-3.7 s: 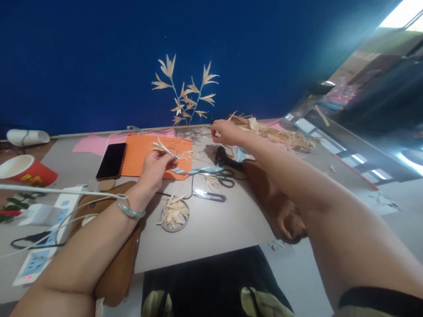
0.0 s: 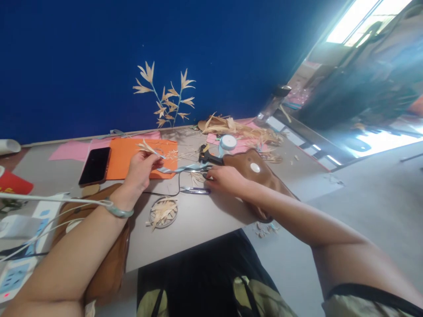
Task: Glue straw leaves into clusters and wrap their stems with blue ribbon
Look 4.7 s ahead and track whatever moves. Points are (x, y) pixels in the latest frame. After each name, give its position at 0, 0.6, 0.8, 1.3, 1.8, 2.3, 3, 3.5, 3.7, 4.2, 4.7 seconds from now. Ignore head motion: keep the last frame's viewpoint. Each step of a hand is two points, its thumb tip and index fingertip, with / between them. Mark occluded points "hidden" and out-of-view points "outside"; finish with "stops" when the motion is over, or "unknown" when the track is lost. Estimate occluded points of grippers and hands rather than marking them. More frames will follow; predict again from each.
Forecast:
black-handled scissors: (202, 172) (202, 172) (202, 172) (202, 172) (205, 171) (212, 165) (205, 160) (195, 187) (203, 191) (177, 215) (168, 213)
purple thread snips: (196, 190) (197, 191) (201, 192) (207, 192) (210, 197) stops
right hand: (208, 182)/(209, 182) (207, 192)/(209, 191) (212, 193)/(215, 192) (219, 195)/(222, 193) (215, 178)/(215, 177) (221, 155)/(229, 159) (228, 142)/(234, 147) (217, 166)/(220, 171) (222, 167)/(226, 172) (187, 189)/(192, 193) (188, 196)/(187, 194)

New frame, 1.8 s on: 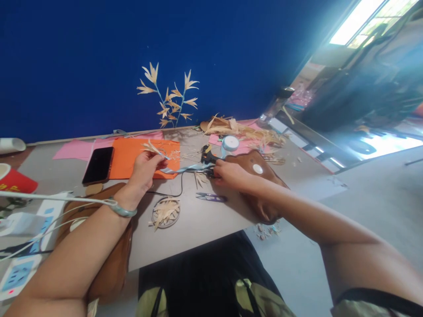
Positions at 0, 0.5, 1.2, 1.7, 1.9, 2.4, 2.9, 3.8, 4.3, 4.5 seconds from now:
small straw leaf cluster: (200, 179) hidden hidden hidden hidden hidden hidden (219, 157) (192, 141) (185, 141)
black-handled scissors: (207, 171) (215, 165) (208, 160) (198, 187) (207, 191) (179, 214) (170, 213) stops
right hand: (217, 179)/(218, 178) (225, 155)/(232, 159) (231, 142)/(238, 147) (221, 167)/(224, 172) (226, 168)/(230, 173) (189, 190)/(194, 193) (191, 196)/(190, 194) (224, 162)/(227, 165) (196, 149)/(198, 147) (188, 153)/(191, 148)

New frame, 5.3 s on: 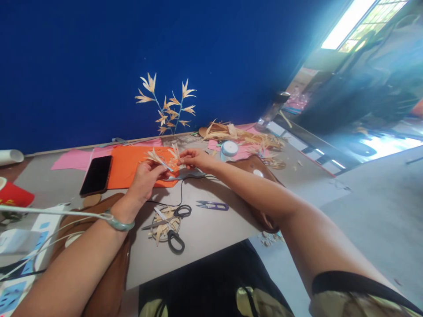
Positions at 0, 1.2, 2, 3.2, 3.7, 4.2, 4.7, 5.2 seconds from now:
straw leaf sprig with blue-wrapped stem: (159, 159) (163, 164) (167, 170) (174, 155) (170, 157) (164, 158) (174, 160) (166, 160)
small straw leaf cluster: (174, 153) (167, 165) hidden hidden hidden hidden hidden hidden
light blue ribbon strip: (184, 176) hidden hidden hidden hidden hidden hidden (196, 174)
left hand: (169, 167)/(166, 166) (177, 169)/(173, 170) (180, 178)/(177, 176) (180, 174)/(179, 169) (180, 171)/(182, 172) (177, 171)/(176, 171) (178, 172)/(171, 175) (176, 173)/(168, 173)
right hand: (178, 163)/(179, 158) (174, 174)/(172, 176) (181, 182)/(181, 182) (180, 168)/(182, 174) (179, 169)/(180, 180) (179, 170)/(176, 183) (175, 177)/(177, 185) (234, 159)/(238, 163)

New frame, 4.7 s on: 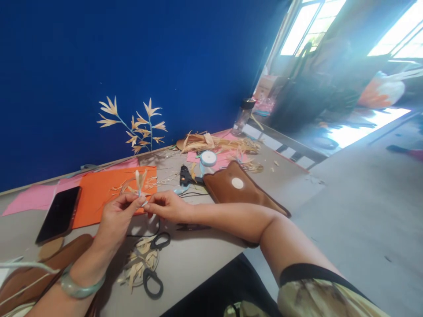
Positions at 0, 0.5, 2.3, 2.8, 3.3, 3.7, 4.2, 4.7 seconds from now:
straw leaf sprig with blue-wrapped stem: (141, 186) (133, 187) (138, 187) (138, 188) (137, 187) (129, 184) (136, 183) (144, 187)
left hand: (145, 199)/(140, 202) (145, 200)/(137, 200) (149, 202)/(142, 203) (148, 201)/(140, 204) (148, 200)/(143, 203) (142, 195)/(145, 197) (141, 196)/(139, 201) (151, 199)/(151, 205)
right hand: (142, 206)/(147, 213) (209, 172)/(214, 174) (237, 153)/(240, 155) unknown

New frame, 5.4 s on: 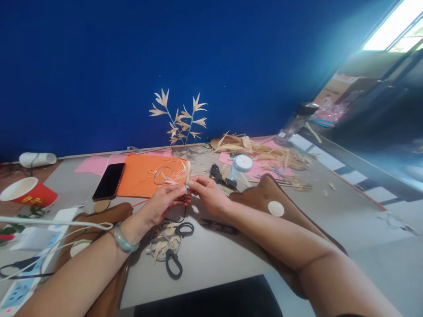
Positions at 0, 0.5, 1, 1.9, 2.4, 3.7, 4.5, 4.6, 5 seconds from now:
straw leaf sprig with blue-wrapped stem: (187, 174) (189, 179) (185, 179) (187, 185) (188, 187) (183, 199) (183, 207) (182, 208) (188, 188)
left hand: (187, 188)/(190, 191) (191, 193)/(184, 198) (192, 196)/(183, 197) (182, 188)/(178, 182) (180, 183)/(178, 184) (184, 193)/(185, 191) (186, 201)/(186, 202) (188, 201)/(186, 203) (186, 188)/(183, 186)
right hand: (187, 182)/(188, 187) (185, 191)/(187, 191) (183, 194)/(187, 191) (189, 188)/(188, 190) (189, 187)/(188, 190) (185, 197)/(183, 200) (185, 201)/(184, 205) (184, 203)/(184, 207) (190, 188)/(190, 192)

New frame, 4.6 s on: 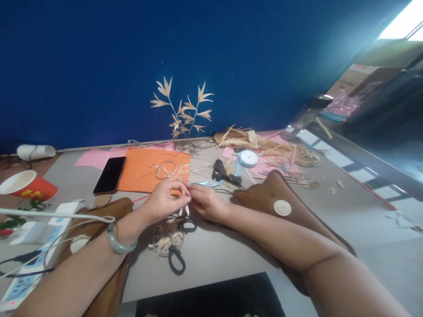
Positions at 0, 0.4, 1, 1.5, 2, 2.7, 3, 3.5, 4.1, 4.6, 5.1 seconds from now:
straw leaf sprig with blue-wrapped stem: (186, 205) (192, 185) (192, 184) (192, 182) (195, 175) (196, 171) (193, 170) (198, 169) (195, 170) (189, 175) (198, 160)
light blue ribbon strip: (208, 184) hidden hidden hidden (187, 187) (189, 186) (187, 187) stops
left hand: (191, 198)/(190, 199) (190, 185)/(187, 183) (196, 196)/(191, 204) (185, 181)/(185, 186) (174, 170)/(180, 179) (186, 184)/(183, 182) (178, 182)/(178, 183) (171, 181)/(177, 184) (174, 180)/(176, 180) (176, 183)/(176, 182) (169, 179)/(170, 179)
right hand: (188, 199)/(188, 203) (194, 184)/(194, 188) (195, 184)/(195, 187) (194, 184)/(195, 187) (189, 182)/(193, 185) (190, 180)/(195, 182) (190, 181)/(194, 179) (191, 179)/(195, 175) (193, 181)/(193, 171) (191, 180)/(194, 180) (193, 174)/(193, 173)

